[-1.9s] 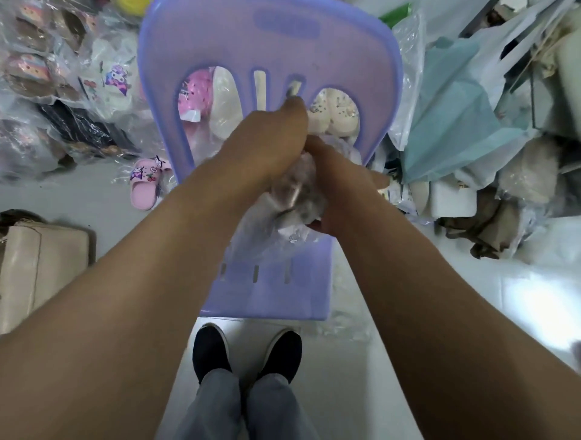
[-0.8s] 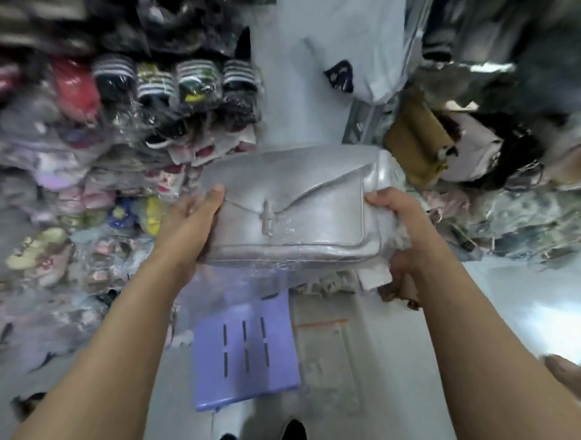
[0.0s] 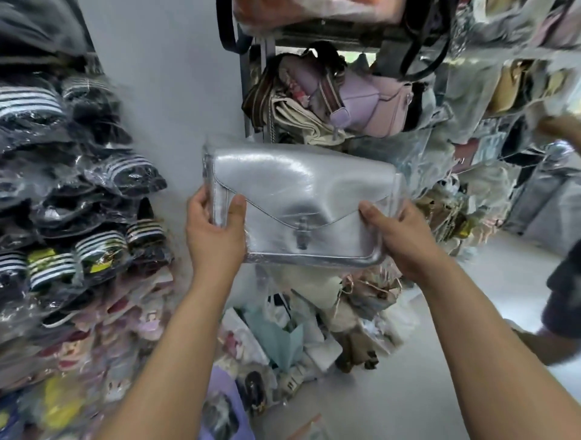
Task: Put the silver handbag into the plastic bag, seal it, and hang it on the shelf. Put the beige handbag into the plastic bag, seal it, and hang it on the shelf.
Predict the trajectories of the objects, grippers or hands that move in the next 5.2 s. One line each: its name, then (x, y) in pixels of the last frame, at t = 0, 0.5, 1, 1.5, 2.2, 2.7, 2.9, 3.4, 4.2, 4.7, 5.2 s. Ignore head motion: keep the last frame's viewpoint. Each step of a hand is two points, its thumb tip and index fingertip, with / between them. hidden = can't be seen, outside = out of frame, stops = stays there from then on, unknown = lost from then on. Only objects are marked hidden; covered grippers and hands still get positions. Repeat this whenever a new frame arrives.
silver handbag in clear plastic wrap: (301, 207) (348, 228) (380, 196) (366, 182) (370, 182) (369, 175) (362, 176) (362, 176) hidden hidden hidden
left hand: (241, 196)/(214, 187) (289, 206)/(284, 205) (349, 177)/(330, 175) (392, 173)/(363, 171) (384, 162)/(363, 170) (384, 164)/(361, 165) (386, 181)/(372, 176) (299, 292)/(267, 280) outside outside outside
right hand: (359, 203)/(370, 197) (396, 221)/(400, 215) (430, 188)/(428, 186) (400, 174)/(404, 176) (389, 177)/(401, 171) (393, 180)/(405, 171) (407, 186)/(416, 175) (320, 272)/(305, 245) outside outside outside

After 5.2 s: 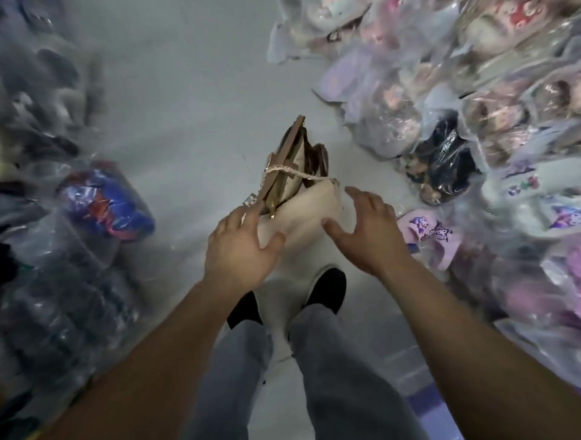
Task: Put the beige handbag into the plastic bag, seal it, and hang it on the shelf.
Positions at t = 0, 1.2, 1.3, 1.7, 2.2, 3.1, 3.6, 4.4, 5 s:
beige handbag with chain strap: (300, 216) (292, 194) (304, 186) (377, 202) (454, 343) outside outside outside outside
left hand: (279, 230)/(262, 202) (226, 206)/(215, 206) (232, 197)/(224, 196) (295, 214)/(290, 233) (525, 285)/(480, 228) outside outside/(520, 425) outside/(512, 405) outside
right hand: (325, 220)/(349, 188) (337, 161)/(359, 157) (354, 150)/(379, 145) (412, 178)/(477, 159) (480, 319)/(494, 276) outside outside outside outside

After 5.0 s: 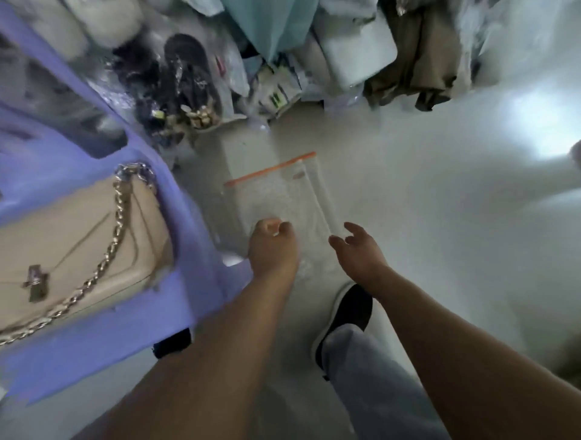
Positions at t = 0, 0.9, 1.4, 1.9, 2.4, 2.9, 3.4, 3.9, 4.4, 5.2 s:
beige handbag with chain strap: (73, 259) (73, 259) (73, 259) (73, 259) (73, 259) (73, 259) (73, 259) (73, 259) (65, 259) outside
frosted plastic zip bag: (281, 213) (284, 214) (318, 234) (175, 251) outside outside outside outside outside outside
left hand: (279, 226)/(281, 225) (292, 244)/(279, 250) (296, 217)/(261, 215) (63, 193)/(110, 181) outside outside outside outside outside outside
right hand: (328, 234)/(343, 223) (313, 221)/(312, 228) (340, 225)/(333, 227) (260, 169)/(284, 163) (86, 253)/(115, 234) outside (25, 236)/(14, 239) outside outside/(10, 220) outside

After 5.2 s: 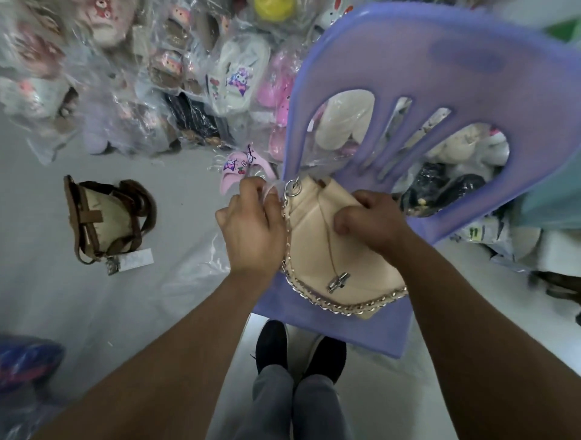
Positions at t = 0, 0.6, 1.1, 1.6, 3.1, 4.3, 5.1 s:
beige handbag with chain strap: (340, 249) (359, 262) (354, 210) (355, 211) (356, 215) (360, 215) (361, 216)
frosted plastic zip bag: (209, 268) (236, 176) (281, 168) (285, 170) (276, 189) (377, 181) (355, 207)
left hand: (266, 190)/(265, 189) (331, 200)/(342, 176) (323, 203)/(319, 212) (307, 183)/(313, 198) (331, 231)/(329, 240) (287, 185)/(316, 189) (309, 216)/(327, 219)
right hand: (335, 223)/(341, 218) (340, 226)/(356, 155) (373, 205)/(385, 141) (395, 169)/(380, 149) (418, 208)/(402, 212) (400, 250)/(398, 265) (403, 228)/(395, 226)

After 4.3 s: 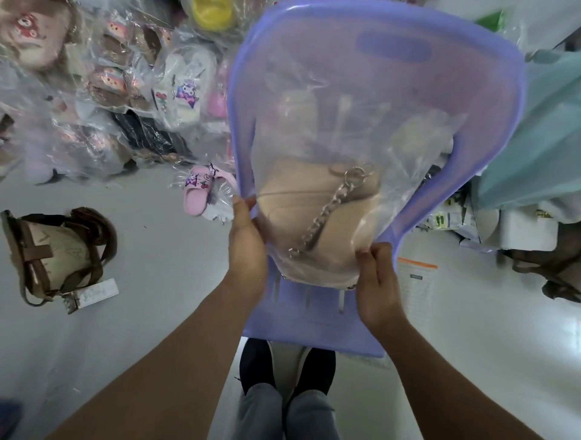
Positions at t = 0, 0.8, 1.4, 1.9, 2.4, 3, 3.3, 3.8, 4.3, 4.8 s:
beige handbag with chain strap: (320, 218) (322, 219) (324, 237) (318, 225) (316, 160) (329, 149) (335, 145) (294, 168) (311, 164) (341, 161)
frosted plastic zip bag: (331, 181) (314, 210) (323, 228) (316, 235) (316, 157) (329, 140) (352, 133) (308, 143) (311, 159) (342, 152)
left hand: (239, 196)/(271, 196) (269, 225)/(288, 226) (259, 196)/(290, 214) (255, 176)/(293, 203) (229, 122)/(233, 145) (228, 84)/(235, 102) (223, 103)/(230, 100) (191, 97)/(201, 94) (282, 92)/(282, 64) (314, 103)/(314, 82)
right hand: (364, 248)/(363, 264) (362, 226)/(355, 224) (375, 197)/(365, 212) (377, 179)/(358, 190) (401, 115)/(388, 116) (441, 83)/(450, 74) (258, 92)/(243, 72) (257, 79)/(250, 81) (322, 82)/(310, 83) (394, 84)/(372, 73)

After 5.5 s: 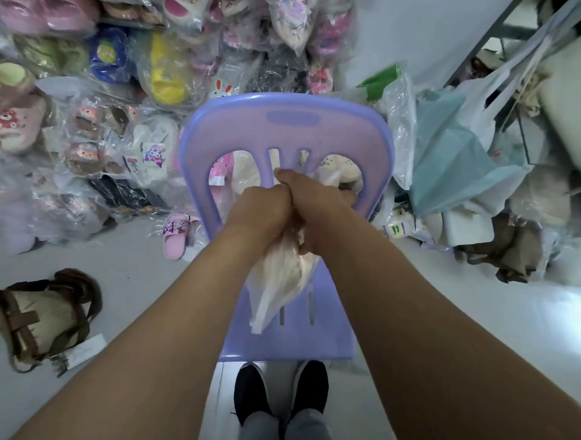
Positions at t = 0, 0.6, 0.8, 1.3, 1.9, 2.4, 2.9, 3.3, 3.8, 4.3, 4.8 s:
beige handbag with chain strap: (286, 263) (321, 269) (352, 195) hidden hidden hidden hidden hidden hidden hidden hidden
frosted plastic zip bag: (281, 270) (320, 272) (370, 195) hidden hidden hidden hidden hidden hidden hidden hidden
left hand: (286, 197)/(289, 217) (234, 220)/(232, 235) (130, 107)/(151, 176) unknown
right hand: (266, 161)/(306, 196) (341, 218)/(344, 201) (563, 87)/(524, 74) unknown

